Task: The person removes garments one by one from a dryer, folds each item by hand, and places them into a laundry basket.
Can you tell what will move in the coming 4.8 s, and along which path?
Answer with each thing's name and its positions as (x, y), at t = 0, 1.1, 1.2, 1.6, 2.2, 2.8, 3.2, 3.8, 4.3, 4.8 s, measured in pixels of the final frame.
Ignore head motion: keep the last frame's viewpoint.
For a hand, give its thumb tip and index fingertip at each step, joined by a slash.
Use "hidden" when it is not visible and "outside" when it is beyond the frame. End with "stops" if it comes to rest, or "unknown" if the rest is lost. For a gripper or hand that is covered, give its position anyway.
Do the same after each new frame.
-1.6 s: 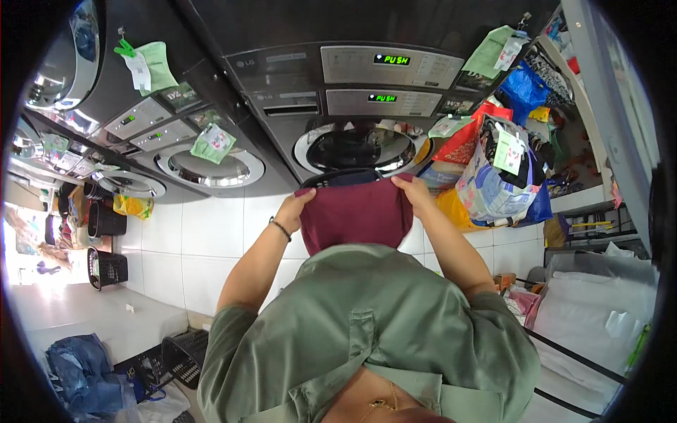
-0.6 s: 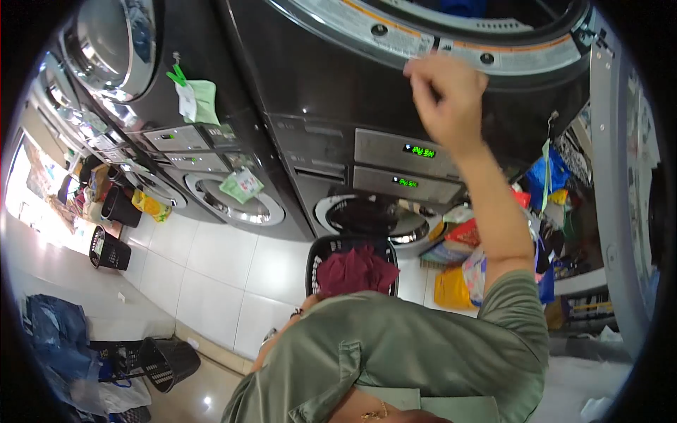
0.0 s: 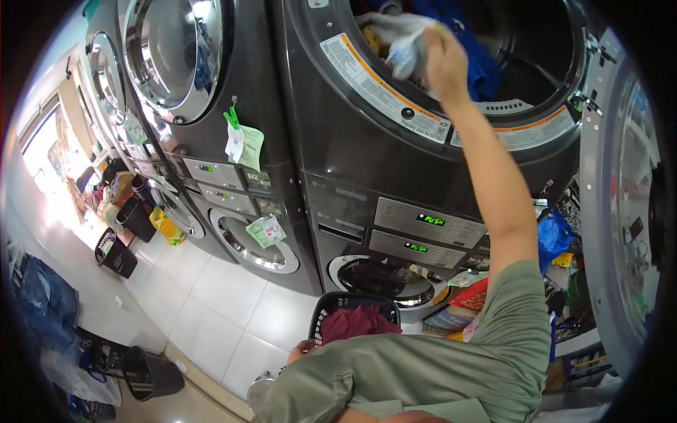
light gray garment with yellow trim: (402, 38) (406, 221) (405, 225) (371, 336) (401, 331) (324, 376) (332, 352) (197, 379) (258, 376) (319, 325)
left hand: (317, 348)/(313, 342) (373, 359)/(384, 341) (367, 363)/(377, 351) (343, 331)/(340, 324) (327, 337)/(332, 314) (233, 246)/(242, 245) (288, 317)/(296, 317) (186, 284)/(192, 275) (338, 346)/(337, 325) (325, 294)/(328, 283)
right hand: (426, 31)/(421, 31) (362, 351)/(366, 352) (359, 354)/(361, 353) (425, 291)/(423, 293) (485, 242)/(484, 234) (518, 352)/(509, 343) (430, 348)/(424, 347) (523, 316)/(522, 295) (332, 335)/(347, 305) (383, 310)/(383, 302)

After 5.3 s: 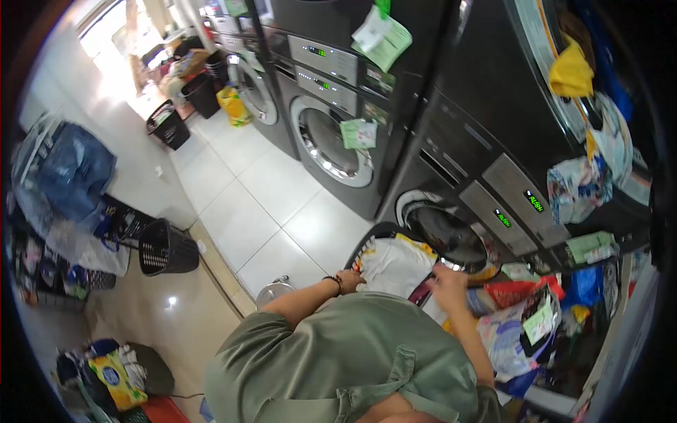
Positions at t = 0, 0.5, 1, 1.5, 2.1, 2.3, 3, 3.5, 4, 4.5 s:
colorful floral garment: (590, 169) (581, 157) (482, 248) (452, 242) (474, 202) (449, 224) (437, 331) (428, 262) (423, 273) (423, 273)
blue Champions T-shirt: (605, 69) (605, 69) (605, 69) (605, 69) (605, 69) (605, 69) (605, 69) (605, 69) (605, 69) (577, 118)
left hand: (359, 295)/(364, 282) (354, 297)/(356, 286) (413, 305)/(440, 289) (478, 232)/(486, 215) (376, 85)/(397, 86) (391, 192)/(397, 186) (449, 208)/(445, 162) (465, 248)/(470, 218) (400, 290)/(409, 277) (436, 255)/(442, 219)
right hand: (431, 283)/(434, 270) (605, 140)/(612, 124) (399, 329)/(391, 314) (453, 270)/(467, 239) (581, 237)/(584, 224) (493, 279)/(495, 268) (556, 277)/(566, 269) (433, 268)/(429, 258) (594, 150)/(604, 139) (475, 210)/(477, 194)

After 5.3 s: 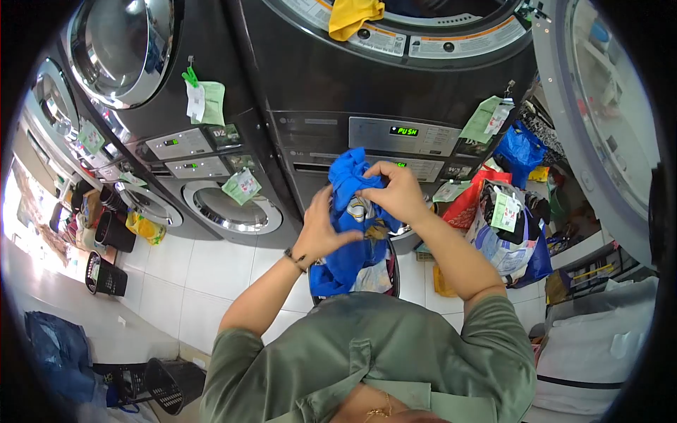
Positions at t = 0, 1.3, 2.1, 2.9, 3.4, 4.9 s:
blue Champions T-shirt: (351, 222) (366, 247) (393, 241) (368, 268) (377, 254) hidden
yellow T-shirt: (353, 17) (353, 17) (353, 17) (353, 17) (353, 17) (392, 271)
left hand: (355, 226)/(338, 192) (264, 226)/(291, 226) (224, 225)/(235, 204) (353, 233)/(355, 229) (328, 297)/(333, 281) (387, 264)/(395, 242)
right hand: (364, 192)/(368, 179) (447, 222)/(419, 227) (504, 233)/(502, 226) (399, 261)/(400, 250) (391, 260)/(387, 251) (393, 245)/(402, 218)

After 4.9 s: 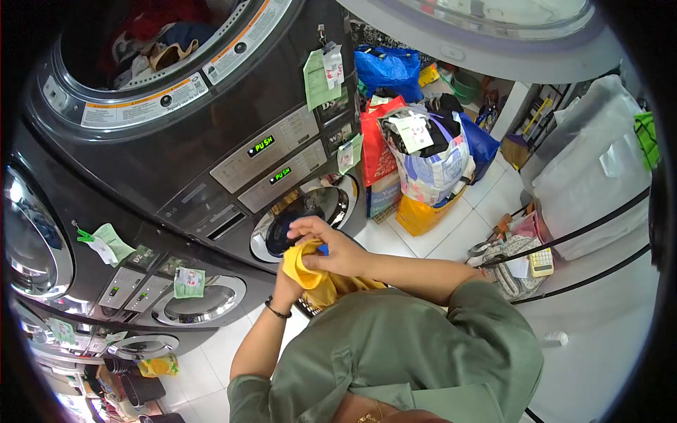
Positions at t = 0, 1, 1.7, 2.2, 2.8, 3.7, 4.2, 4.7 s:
yellow T-shirt: (323, 277) (286, 269) (294, 230) (303, 260) (284, 251) (317, 270) (325, 278) (307, 276)
left hand: (322, 269)/(315, 246) (280, 259)/(256, 226) (204, 270)/(228, 252) (246, 273)/(229, 259) (218, 264)/(216, 265) (328, 286)/(309, 266) (333, 291)/(316, 279) (303, 311)/(300, 308)
right hand: (302, 258)/(295, 229) (264, 242)/(237, 227) (340, 158)/(321, 163) (369, 196)/(367, 189) (320, 194)/(320, 196) (336, 273)/(314, 258) (336, 279)/(321, 266) (190, 150)/(180, 148)

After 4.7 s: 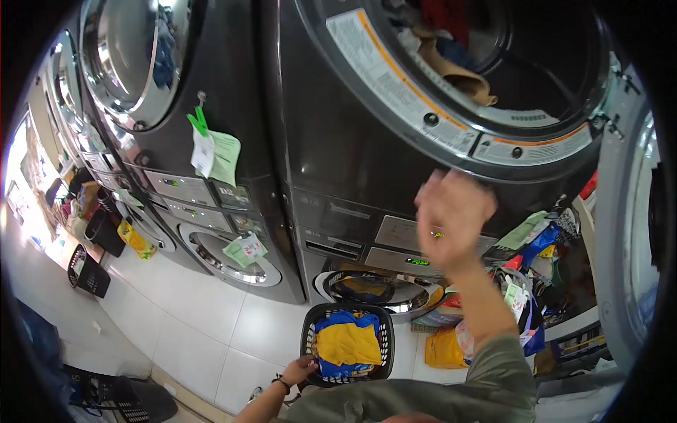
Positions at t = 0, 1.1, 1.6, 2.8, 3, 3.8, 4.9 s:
tan garment: (455, 72) (462, 239) (399, 379) (378, 350) (373, 365) (377, 348) (373, 370)
left hand: (319, 366)/(315, 358) (388, 382)/(390, 375) (348, 346)/(357, 336) (285, 363)/(316, 361) (280, 365)/(280, 358) (325, 337)/(319, 329) (327, 337)/(316, 326)
right hand: (426, 208)/(424, 196) (392, 398)/(391, 392) (423, 347)/(418, 339) (422, 338)/(411, 339) (422, 325)/(415, 318) (394, 319)/(396, 317) (398, 292)/(395, 286)

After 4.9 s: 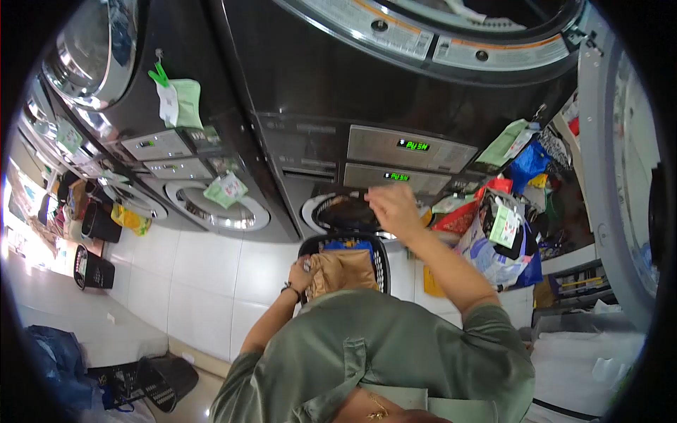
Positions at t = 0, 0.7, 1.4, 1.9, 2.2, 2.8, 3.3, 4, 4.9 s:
white garment: hidden (344, 42) (380, 265) (425, 214) (386, 247) (351, 262) (361, 254) (342, 273) (336, 267)
left hand: (318, 266)/(306, 257) (315, 247)/(295, 225) (372, 290)/(372, 262) (291, 238)/(287, 230) (237, 234)/(241, 227) (224, 239)/(266, 228) (270, 231)/(273, 227) (339, 267)/(351, 250) (327, 302)/(323, 296)
right hand: (375, 206)/(371, 199) (299, 160)/(264, 123) (418, 261)/(396, 252) (564, 162)/(563, 149) (555, 244)/(539, 235) (441, 239)/(435, 236) (460, 252)/(468, 234) (356, 265)/(363, 242) outside

